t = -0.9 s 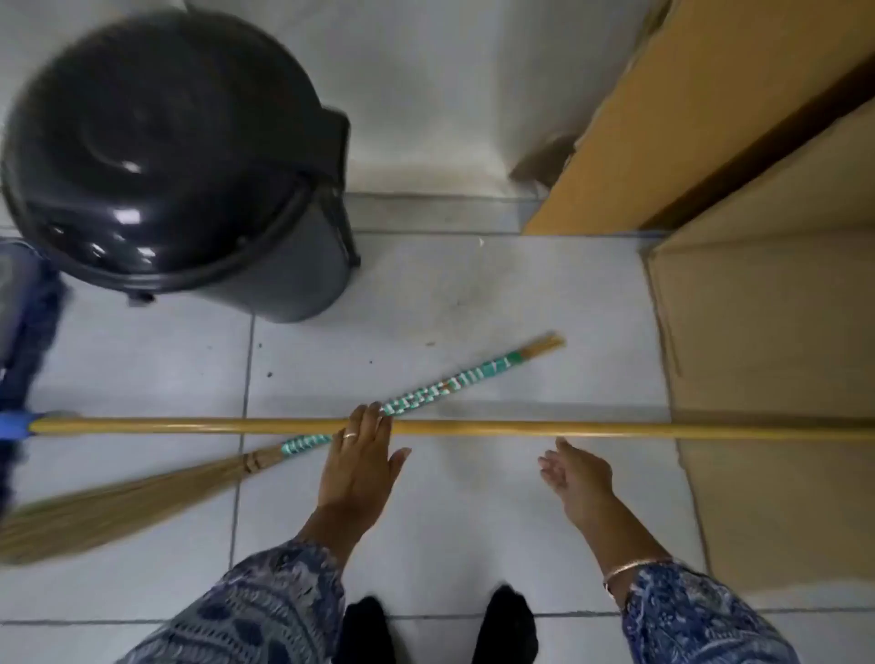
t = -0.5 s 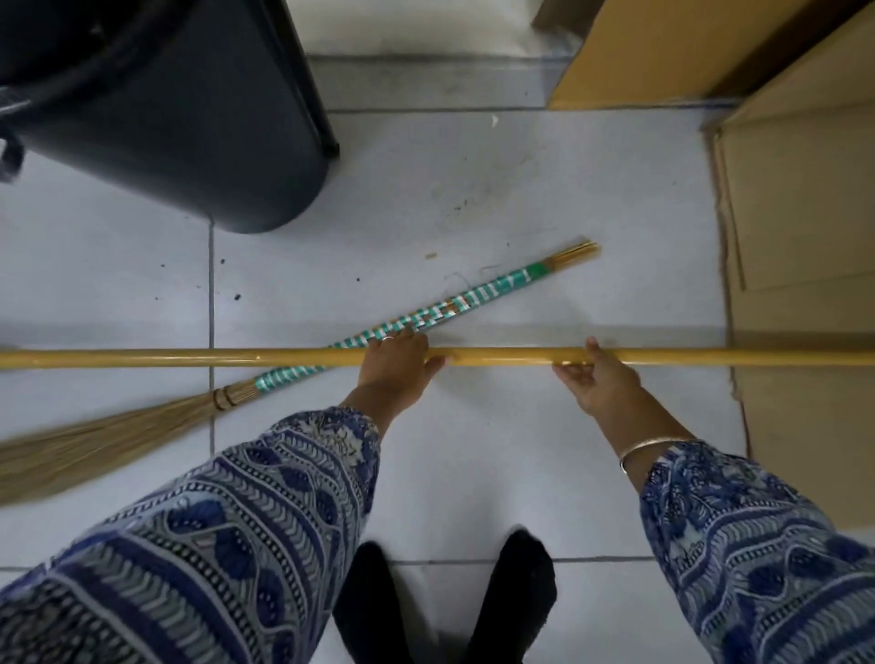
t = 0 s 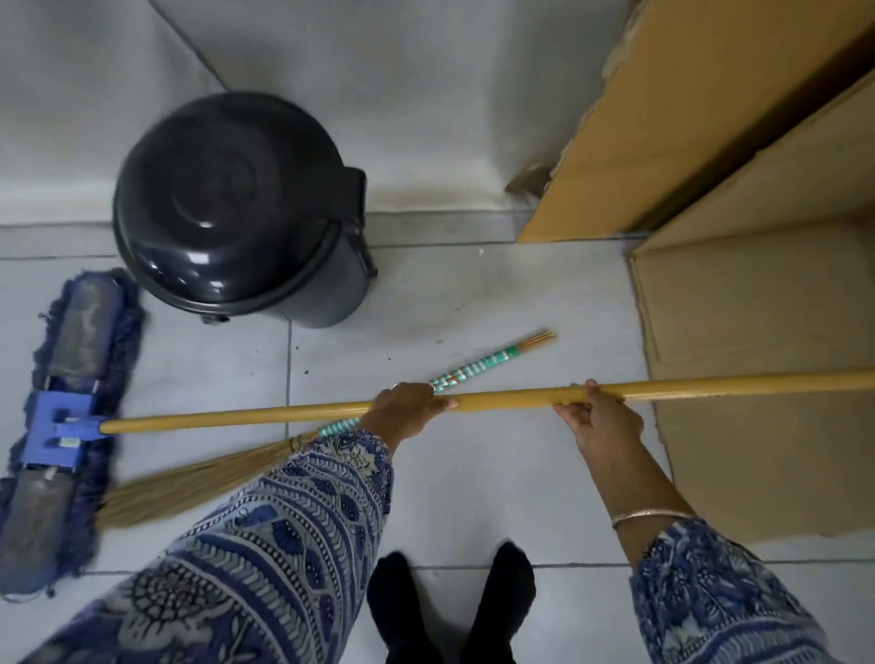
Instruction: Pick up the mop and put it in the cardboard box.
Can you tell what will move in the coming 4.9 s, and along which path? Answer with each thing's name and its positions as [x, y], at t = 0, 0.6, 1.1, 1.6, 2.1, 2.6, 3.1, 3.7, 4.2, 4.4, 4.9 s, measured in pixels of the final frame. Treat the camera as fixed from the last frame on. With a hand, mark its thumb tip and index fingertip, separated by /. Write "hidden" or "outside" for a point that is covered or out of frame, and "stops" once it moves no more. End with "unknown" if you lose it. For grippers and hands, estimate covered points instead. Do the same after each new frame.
blue mop with yellow handle: [472, 403] hidden hidden hidden hidden hidden hidden hidden hidden hidden [628, 293]

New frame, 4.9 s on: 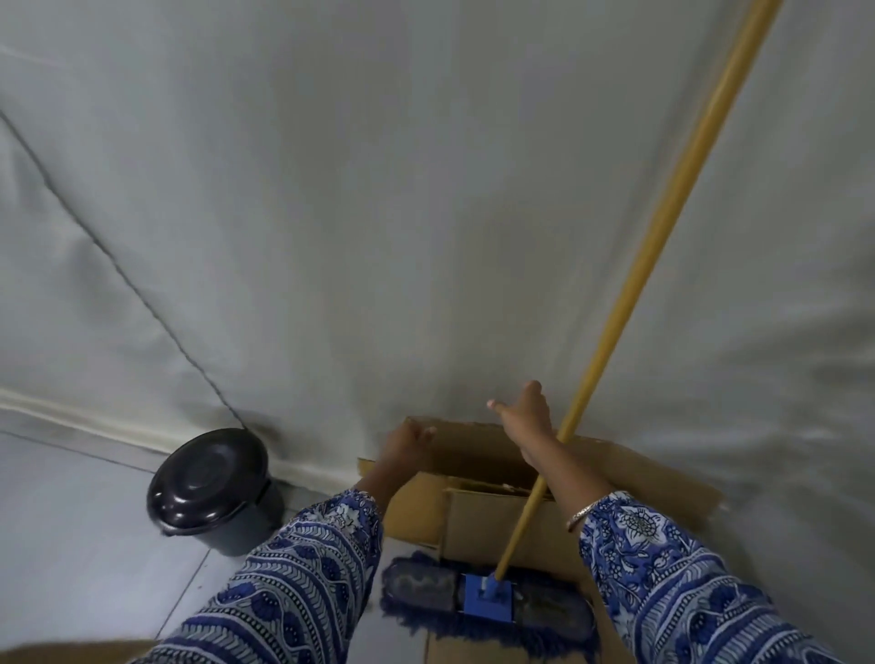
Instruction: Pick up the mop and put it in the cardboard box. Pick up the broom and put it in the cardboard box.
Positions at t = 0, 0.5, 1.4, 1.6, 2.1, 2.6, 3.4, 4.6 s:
straw broom with green striped handle: [116, 650] [116, 650] [193, 645] [197, 648] [211, 616] [266, 543] [611, 549] [657, 555]
left hand: [431, 428]/[430, 446] [175, 474]/[186, 481] [189, 639]/[191, 626] [176, 650]/[186, 635] [191, 618]/[195, 612] [253, 558]/[256, 552] [593, 575]/[587, 568] [642, 569]/[636, 566]
right hand: [493, 400]/[525, 383] [284, 435]/[320, 426] [275, 617]/[275, 626] [263, 623]/[263, 634] [275, 572]/[274, 573] [325, 488]/[330, 492] [662, 488]/[660, 484] [689, 502]/[689, 493]

